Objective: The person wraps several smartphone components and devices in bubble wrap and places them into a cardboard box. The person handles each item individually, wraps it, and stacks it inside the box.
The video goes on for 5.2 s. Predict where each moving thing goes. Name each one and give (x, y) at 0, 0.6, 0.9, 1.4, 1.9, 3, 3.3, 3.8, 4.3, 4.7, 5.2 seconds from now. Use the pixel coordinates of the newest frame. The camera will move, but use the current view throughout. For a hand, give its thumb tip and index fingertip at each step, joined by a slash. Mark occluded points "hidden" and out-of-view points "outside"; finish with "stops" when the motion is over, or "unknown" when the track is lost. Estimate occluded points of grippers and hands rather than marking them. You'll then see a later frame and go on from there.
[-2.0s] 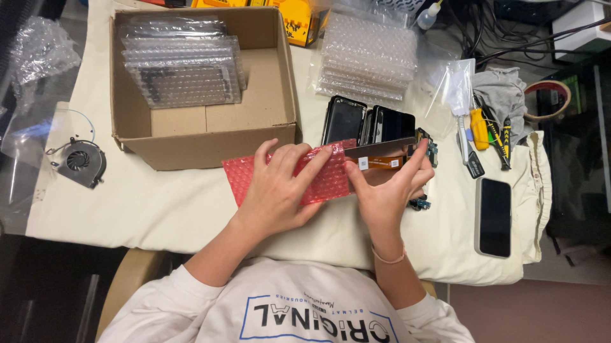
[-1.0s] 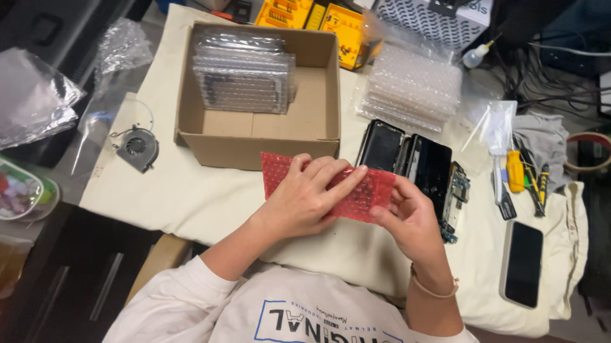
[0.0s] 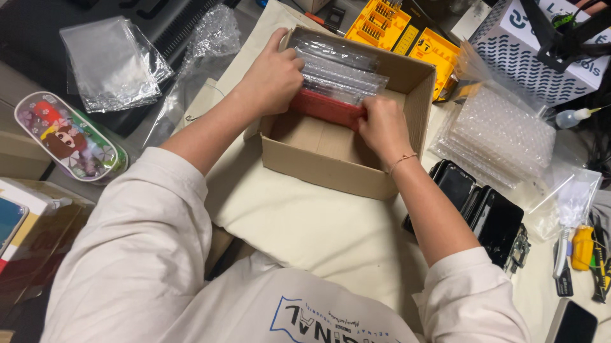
clear bubble wrap pouch: (504, 129) (504, 129) (504, 129) (504, 129) (511, 131) (427, 288) (401, 290) (368, 241) (371, 245) (367, 244) (373, 243)
black phone screen with silver backplate: (453, 185) (453, 185) (453, 185) (453, 185) (453, 185) (453, 185) (453, 185) (453, 185) (456, 203) (463, 202) (464, 208)
left hand: (285, 87)/(286, 86) (283, 83)/(292, 51) (286, 91)/(307, 30) (474, 155)/(483, 105) (489, 140)/(470, 113) (381, 304)/(399, 274) outside/(418, 258) (360, 270)/(384, 221) (363, 270)/(386, 226) (359, 270)/(381, 224) (370, 283)/(388, 220)
right hand: (369, 119)/(369, 119) (360, 110)/(381, 99) (384, 122)/(396, 103) (541, 168)/(560, 155) (524, 162)/(545, 160) (439, 307)/(448, 295) (404, 311)/(403, 313) (422, 219)/(455, 206) (426, 227)/(451, 216) (449, 243)/(455, 219) (466, 241)/(470, 231)

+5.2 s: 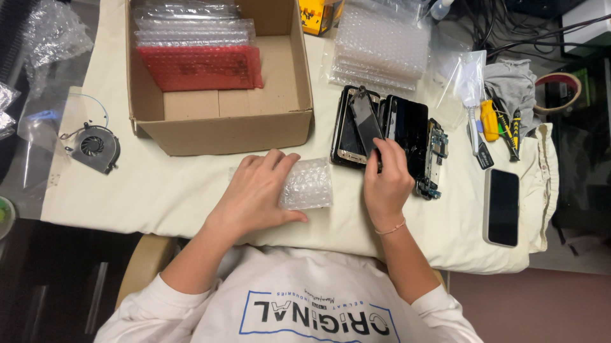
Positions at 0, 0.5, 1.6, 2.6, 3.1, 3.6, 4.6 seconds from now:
clear bubble wrap pouch: (288, 185) (281, 165) (295, 172) (301, 171) (312, 178) (321, 178) (218, 71)
black phone screen with silver backplate: (368, 124) (395, 168) (359, 177) (309, 174) (311, 180) hidden hidden
left hand: (302, 223)/(297, 159) (299, 199)/(302, 136) (315, 203)/(324, 140) (320, 196)/(334, 142) (324, 206)/(346, 151) (331, 216)/(353, 164) (168, 73)/(176, 81)
right hand: (378, 151)/(375, 141) (423, 170)/(436, 148) (387, 176)/(399, 153) (352, 183)/(362, 168) (342, 193)/(349, 164) (347, 191)/(350, 175) (277, 75)/(262, 69)

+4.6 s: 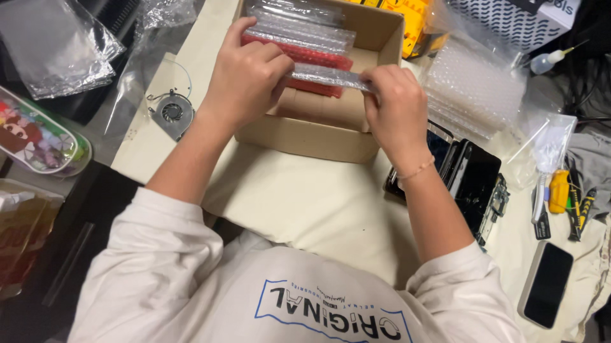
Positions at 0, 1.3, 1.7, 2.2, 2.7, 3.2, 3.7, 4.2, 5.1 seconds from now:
clear bubble wrap pouch: (323, 76) (294, 72) (296, 71) (286, 73) stops
clear bubble wrap pouch: (477, 81) (477, 81) (477, 81) (477, 81) (483, 78) (485, 126) (426, 226) (386, 235) (388, 208)
left hand: (273, 66)/(278, 75) (248, 42)/(244, 42) (238, 35)/(244, 36) (448, 81)/(451, 57) (439, 76)/(441, 53) (453, 124)/(450, 103) (373, 156)/(388, 155) (390, 273)/(435, 215) (407, 233)/(377, 164)
right hand: (374, 92)/(363, 83) (322, 73)/(340, 67) (328, 70)/(345, 61) (512, 117)/(515, 110) (506, 115)/(513, 109) (524, 176)/(531, 167) (499, 239)/(516, 233) (452, 227)/(462, 225) (417, 216)/(430, 212)

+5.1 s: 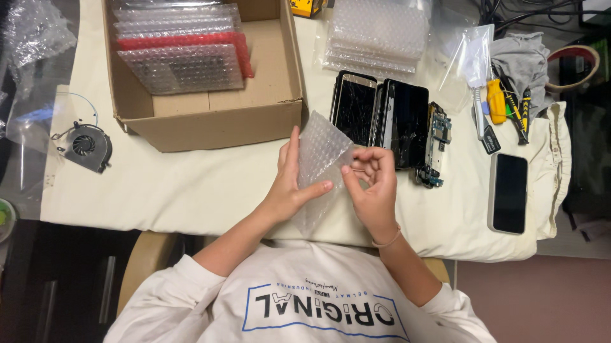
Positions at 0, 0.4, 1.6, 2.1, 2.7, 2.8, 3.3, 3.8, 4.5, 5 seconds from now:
clear bubble wrap pouch: (322, 170) (327, 171) (317, 175) (301, 180) (301, 181) (301, 179) (305, 163) (310, 159) (322, 170) (328, 160)
cracked gold phone screen: (355, 110) (355, 110) (355, 110) (355, 110) (366, 109) (370, 110) (371, 170) (355, 169) (323, 172) (328, 157)
left hand: (335, 187)/(296, 130) (341, 197)/(307, 151) (330, 196)/(301, 158) (310, 187)/(283, 161) (309, 180)/(286, 155) (307, 172)/(285, 150) (316, 165)/(286, 144) (321, 173)/(276, 143) (326, 189)/(281, 140) (338, 200)/(288, 140)
right hand: (346, 168)/(357, 160) (323, 187)/(333, 149) (319, 189)/(328, 163) (330, 150)/(343, 121) (396, 132)/(387, 114) (407, 132)/(397, 118) (427, 179)/(422, 164) (401, 184)/(389, 171) (335, 191)/(336, 167) (342, 177)/(343, 164)

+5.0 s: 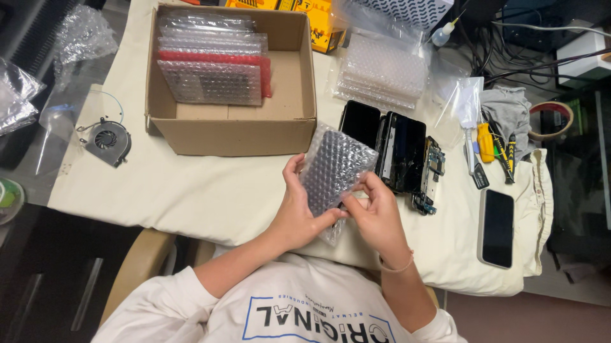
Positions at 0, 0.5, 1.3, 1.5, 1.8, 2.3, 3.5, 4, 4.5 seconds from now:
clear bubble wrap pouch: (334, 179) (337, 181) (287, 154) (281, 162) (236, 112) (227, 92) (221, 82) (219, 83) (213, 83)
left hand: (342, 214)/(301, 156) (310, 175)/(323, 169) (288, 164)/(281, 150) (261, 164)/(242, 151) (181, 123)/(199, 120) (178, 96)/(188, 103) (184, 75)/(171, 65) (178, 82)/(166, 46) (346, 86)/(357, 61)
right hand: (346, 195)/(348, 184) (352, 196)/(353, 187) (314, 191)/(323, 168) (329, 157)/(327, 152) (298, 100)/(285, 94) (260, 91)/(260, 88) (250, 87)/(268, 77) (257, 86)/(266, 78) (396, 95)/(398, 84)

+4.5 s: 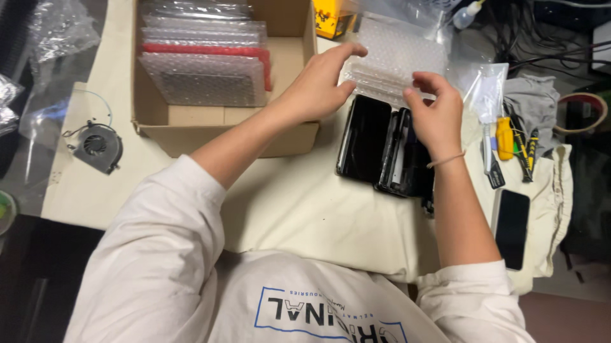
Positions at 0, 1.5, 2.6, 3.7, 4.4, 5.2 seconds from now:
clear bubble wrap pouch: (399, 55) (318, 214) (287, 188) (297, 181) (306, 187) (325, 198)
black phone screen with grey back and orange connector: (365, 138) (365, 138) (406, 153) (363, 185) (320, 188) hidden
left hand: (352, 83)/(365, 53) (316, 253)/(324, 183) (289, 227)/(296, 158) (305, 217)/(324, 151) (310, 215)/(334, 161) (284, 197)/(289, 187)
right hand: (408, 90)/(412, 76) (342, 269)/(357, 232) (458, 170)/(452, 161) (411, 187)/(411, 169) (365, 195)/(368, 187) (370, 208)/(367, 193)

